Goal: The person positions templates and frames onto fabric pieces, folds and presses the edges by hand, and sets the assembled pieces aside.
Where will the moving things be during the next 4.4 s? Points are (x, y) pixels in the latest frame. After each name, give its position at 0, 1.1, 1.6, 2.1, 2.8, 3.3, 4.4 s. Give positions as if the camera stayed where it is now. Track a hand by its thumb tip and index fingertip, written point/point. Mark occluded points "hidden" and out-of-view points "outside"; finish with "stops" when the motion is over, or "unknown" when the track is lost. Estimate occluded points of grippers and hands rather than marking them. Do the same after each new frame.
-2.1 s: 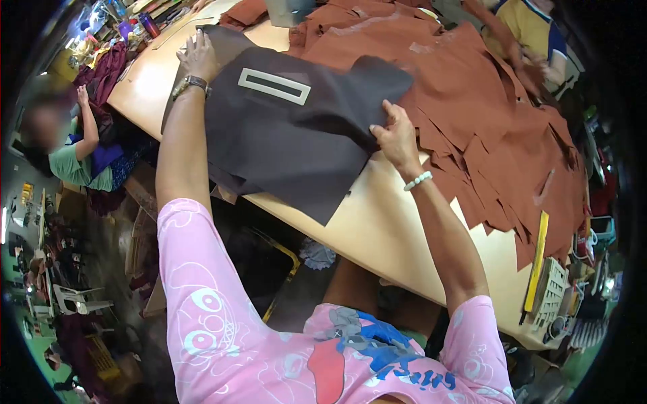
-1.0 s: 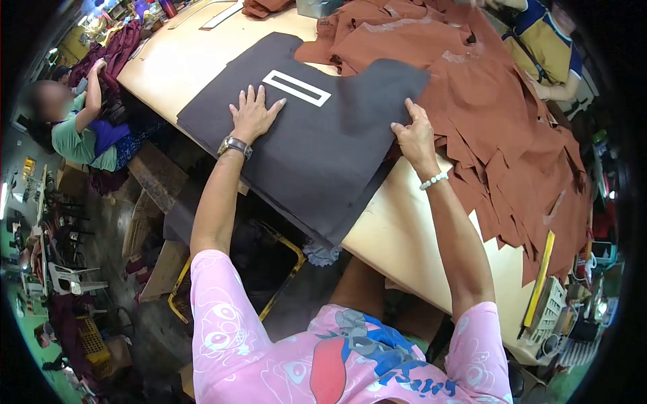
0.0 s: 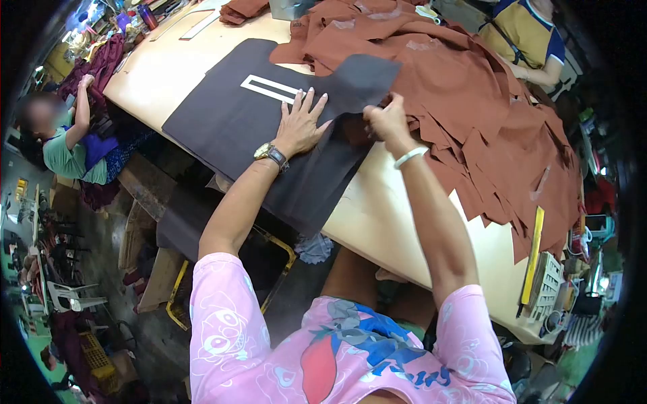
dark grey fabric panel with U-shaped cutout: hidden hidden (187, 231) (191, 227) (184, 224) (180, 231) (247, 279)
dark metal bar weight: (372, 119) (355, 127) stops
left hand: (332, 126)/(323, 96) (303, 148)/(290, 121) (224, 239)/(208, 230) (217, 241)/(211, 236) (208, 236)/(207, 233) (199, 239)/(194, 233) (282, 230)/(283, 224)
right hand: (366, 110)/(389, 96) (349, 120)/(370, 102) (388, 254)/(398, 228) (388, 252)/(397, 226) (386, 251)/(397, 226) (387, 251)/(397, 227) (345, 268)/(357, 226)

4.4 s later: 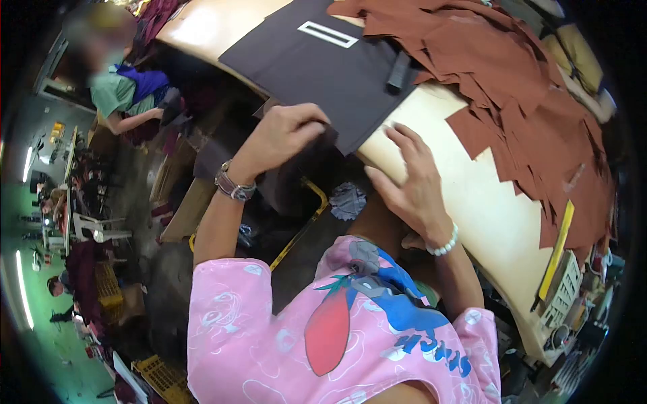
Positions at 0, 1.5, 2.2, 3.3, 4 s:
dark grey fabric panel with U-shaped cutout: (278, 167) (527, 197) (478, 159) (499, 197) (498, 198)
left hand: (321, 125)/(322, 123) (495, 227)/(489, 203) (445, 131)/(450, 90) (468, 174)/(476, 160) (467, 178)/(475, 162)
right hand: (374, 170)/(390, 130) (572, 259)/(570, 240) (505, 156)/(522, 167) (532, 191)/(541, 185) (532, 189)/(541, 185)

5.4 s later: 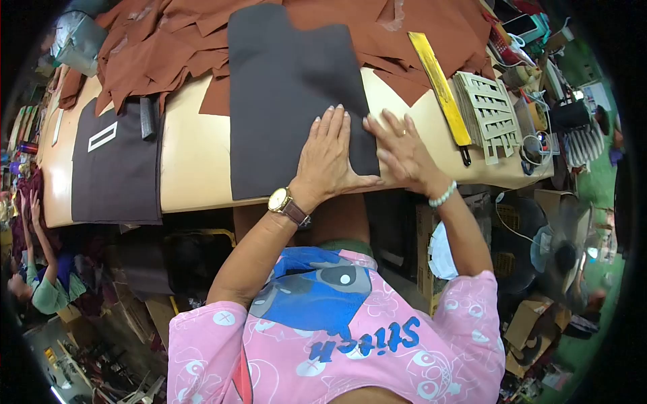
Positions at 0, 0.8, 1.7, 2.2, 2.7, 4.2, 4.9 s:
dark grey fabric panel with U-shaped cutout: (298, 111) (306, 134) (317, 139) (317, 133) (315, 144) (309, 143) (315, 141)
black thread snips: (465, 156) (465, 156) (475, 150) (428, 165) (400, 134) (393, 134) (434, 104)
left hand: (377, 179)/(344, 112) (375, 248)/(364, 190) (366, 113)/(361, 97) (371, 114)/(370, 96) (373, 115)/(376, 116) (373, 120)/(377, 122) (369, 122)/(374, 124)
right hand: (377, 153)/(368, 120) (381, 148)/(380, 114) (461, 158)/(469, 155) (436, 178)/(439, 168) (417, 144)/(404, 132) (406, 139)/(393, 138) (436, 97)/(429, 105)

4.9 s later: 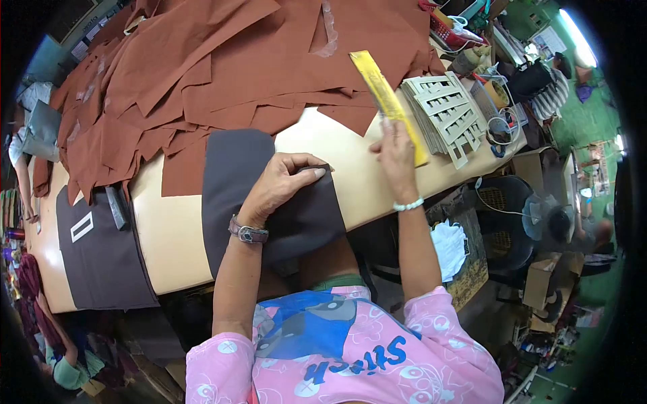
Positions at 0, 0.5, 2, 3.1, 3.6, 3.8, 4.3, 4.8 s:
dark grey fabric panel with U-shaped cutout: (273, 207) (273, 208) (260, 216) (259, 224) (279, 218) (278, 218) (260, 236) (260, 236)
black thread snips: (385, 126) (400, 137) (394, 152) stops
long yellow template strip: (389, 104) (396, 106) (396, 106) (396, 106) (396, 106) (396, 106) (395, 96) (362, 60)
left hand: (320, 173)/(326, 172) (322, 173)/(327, 172) (241, 246)/(230, 230) (233, 251)/(205, 226) (261, 248)/(237, 220) (261, 248)/(237, 220) (260, 248)/(235, 222) (262, 249)/(226, 221)
right hand: (385, 120)/(381, 128) (400, 146)/(411, 144) (240, 232)/(238, 230) (335, 182)/(342, 149) (366, 231)/(388, 199) (410, 200)/(425, 178) (377, 74)/(384, 73) (347, 21)/(338, 8)

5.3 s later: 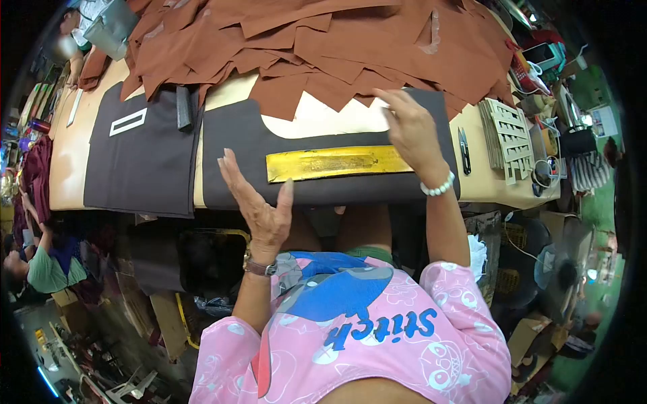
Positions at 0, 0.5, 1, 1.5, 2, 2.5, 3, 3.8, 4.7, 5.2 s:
long yellow template strip: (339, 162) (344, 162) (344, 160) (344, 158) (334, 152) (332, 150) (332, 149) (332, 149) (331, 149) (344, 148)
left hand: (291, 182)/(229, 155) (283, 187)/(257, 159) (272, 158)/(250, 134) (267, 174)/(245, 148) (266, 183)/(251, 156) (268, 184)/(252, 157) (268, 184)/(253, 158) (267, 185)/(261, 161) (268, 185)/(262, 161) (270, 170)/(261, 158)
right hand: (384, 111)/(378, 93) (432, 161)/(435, 147) (427, 153)/(434, 138) (440, 167)/(442, 153) (429, 166)/(429, 150) (423, 167)/(428, 146) (422, 167)/(427, 146) (406, 172)/(408, 156) (404, 173)/(408, 157) (397, 173)/(400, 162)

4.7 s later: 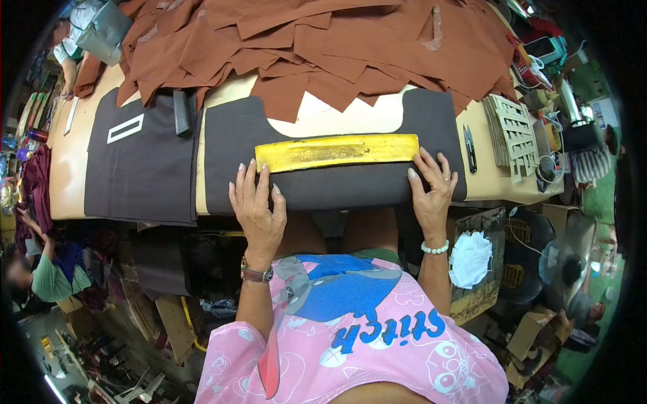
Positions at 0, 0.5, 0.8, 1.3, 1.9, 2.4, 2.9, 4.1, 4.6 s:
long yellow template strip: (337, 151) (349, 150) (356, 152) (358, 151) (441, 160) (441, 160) (441, 160) (321, 152) (326, 152)
white rectangular slotted frame: hidden hidden hidden hidden hidden (535, 139) (544, 170) (340, 181) (340, 180)
left hand: (272, 190)/(265, 166) (274, 175)/(264, 163) (275, 175)/(267, 165) (275, 177)/(267, 164) (395, 111)/(391, 87) (502, 138)/(502, 135) (506, 109)/(505, 97) (291, 185)/(294, 137) (292, 184)/(294, 137)

